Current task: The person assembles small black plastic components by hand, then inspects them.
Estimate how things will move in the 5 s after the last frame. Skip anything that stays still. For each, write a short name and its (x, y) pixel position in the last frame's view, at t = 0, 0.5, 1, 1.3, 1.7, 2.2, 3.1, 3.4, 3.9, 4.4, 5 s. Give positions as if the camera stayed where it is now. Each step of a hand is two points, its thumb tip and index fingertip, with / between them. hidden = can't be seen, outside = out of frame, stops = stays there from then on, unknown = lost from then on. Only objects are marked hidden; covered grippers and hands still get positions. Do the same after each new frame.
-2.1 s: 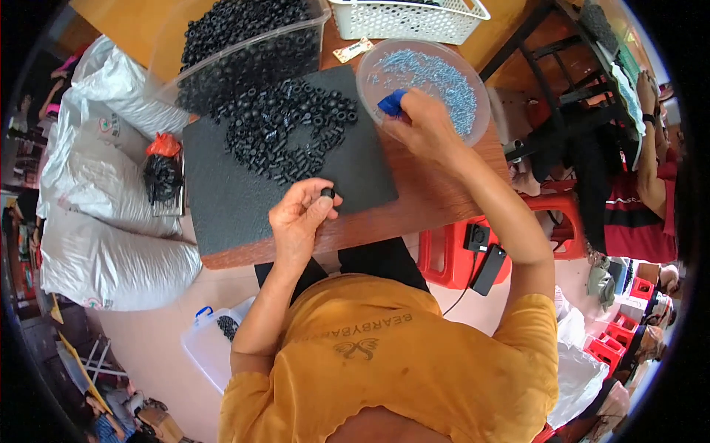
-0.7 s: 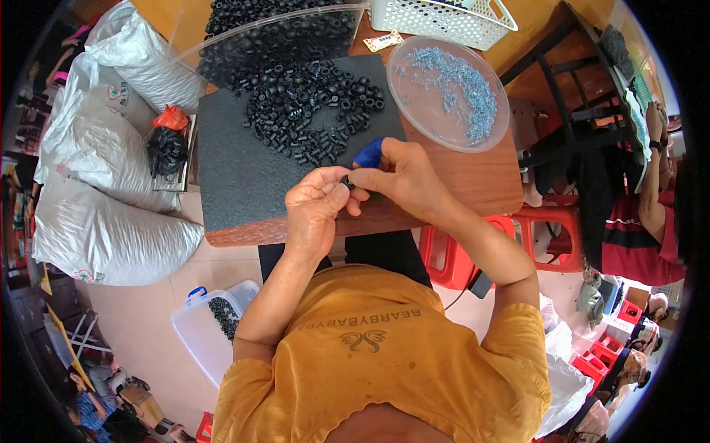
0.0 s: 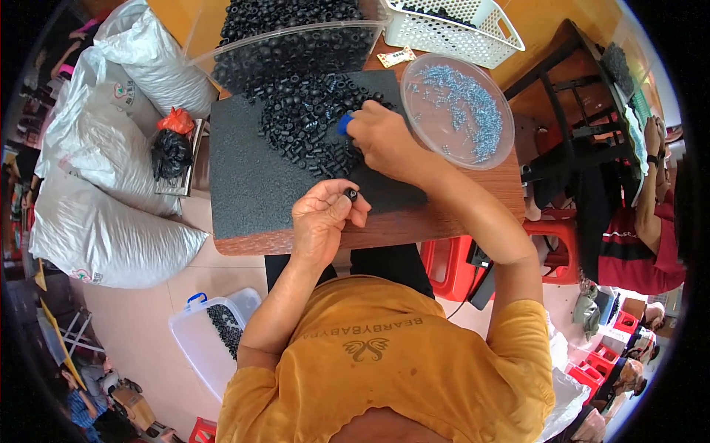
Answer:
small black plastic component: (351, 194) (350, 195) (351, 195) (345, 188) (360, 190) (361, 190) (374, 203) (374, 205) (375, 208) (383, 211) (376, 204)
left hand: (347, 197)/(353, 187) (346, 197)/(352, 186) (347, 196)/(353, 187) (343, 189)/(348, 180) (359, 188)/(359, 178) (356, 189)/(358, 180) (372, 207)/(374, 193) (373, 209)/(375, 197) (376, 212)/(376, 201) (380, 212)/(382, 209) (373, 207)/(374, 204)
right hand: (361, 142)/(358, 140) (363, 138)/(361, 135) (352, 140)/(351, 137) (367, 171)/(373, 159) (373, 206)/(380, 199) (375, 209)/(382, 193) (387, 197)/(391, 177) (384, 200)/(389, 183) (385, 205)/(393, 195) (390, 218)/(397, 207) (373, 224)/(392, 217)

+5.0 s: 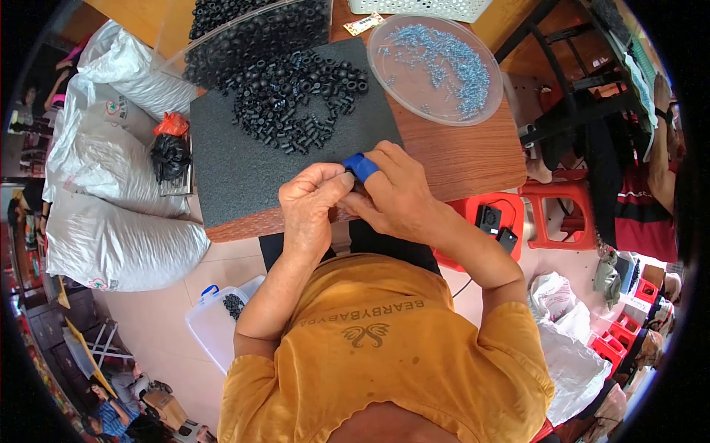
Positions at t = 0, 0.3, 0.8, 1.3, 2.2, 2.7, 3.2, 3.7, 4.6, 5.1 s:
left hand: (347, 177)/(348, 174) (340, 175)/(353, 173) (348, 180)/(354, 176) (339, 175)/(345, 168) (354, 195)/(352, 179) (352, 193)/(351, 176) (351, 189)/(351, 174) (346, 185)/(348, 174) (349, 175)/(352, 173) (339, 170)/(348, 170)
right hand: (350, 195)/(367, 185) (356, 194)/(374, 185) (358, 198)/(372, 190) (353, 192)/(364, 178) (355, 181)/(363, 175) (353, 181)/(360, 177) (355, 178)/(362, 176) (361, 184)/(373, 184) (351, 196)/(368, 188) (352, 190)/(368, 181)

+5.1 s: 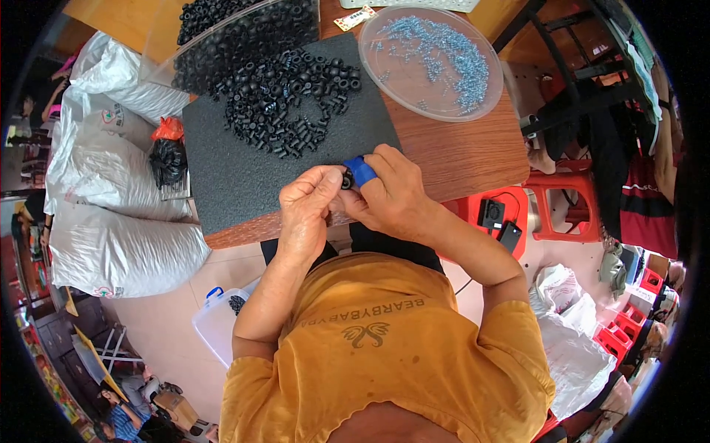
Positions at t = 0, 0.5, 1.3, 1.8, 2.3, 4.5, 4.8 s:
left hand: (334, 173)/(344, 172) (333, 173)/(348, 176) (332, 177)/(342, 178) (285, 123)/(285, 109) (332, 100)/(322, 89) (327, 175)/(324, 165) (330, 171)/(326, 160)
right hand: (348, 193)/(363, 184) (346, 191)/(360, 187) (345, 173)/(368, 170) outside (392, 1)/(406, 2) (318, 116)/(311, 114) (316, 114)/(309, 111)

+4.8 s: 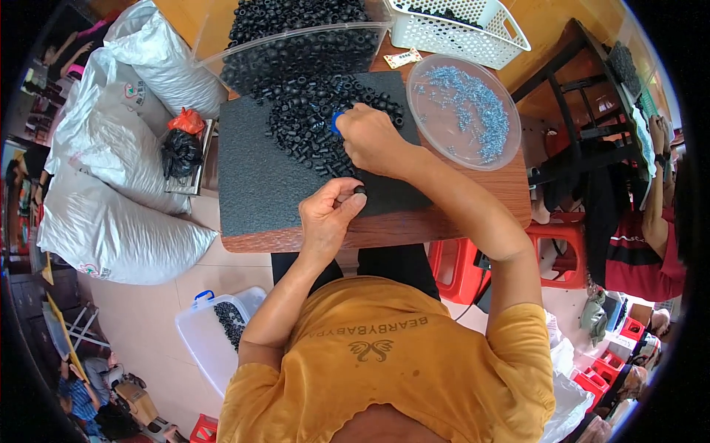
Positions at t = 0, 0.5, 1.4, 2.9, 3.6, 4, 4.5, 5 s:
left hand: (361, 196)/(359, 186) (361, 192)/(358, 184) (350, 181)/(351, 177) (363, 191)/(365, 182) (357, 196)/(362, 189) (356, 195)/(362, 189) (356, 195)/(361, 187) (368, 204)/(369, 191)
right hand: (354, 141)/(349, 136) (349, 146)/(346, 140) (370, 142)/(369, 132) (378, 191)/(383, 174) (394, 170)/(400, 164) (386, 145)/(389, 145) (382, 178)/(386, 161) (379, 199)/(384, 179)

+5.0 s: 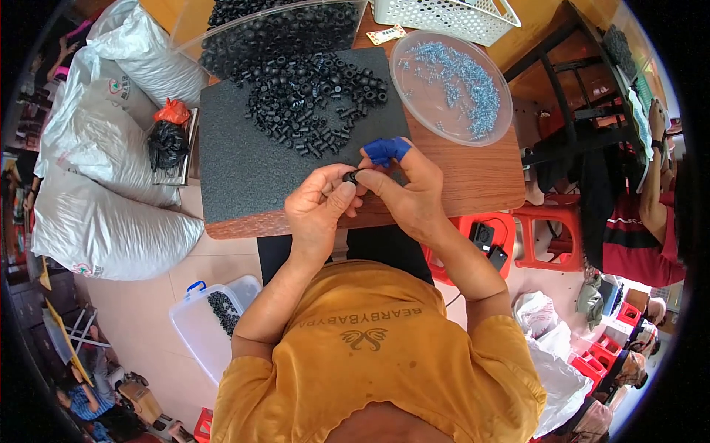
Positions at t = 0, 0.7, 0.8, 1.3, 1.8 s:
small black plastic component: (351, 178) (362, 183) (363, 187) stops
left hand: (351, 183)/(353, 169) (352, 182)/(356, 179) (352, 181)/(356, 183) stops
right hand: (363, 176)/(367, 156) (369, 187)/(373, 172) (370, 192)/(373, 176) (369, 197)/(370, 180) (364, 198)/(368, 183)

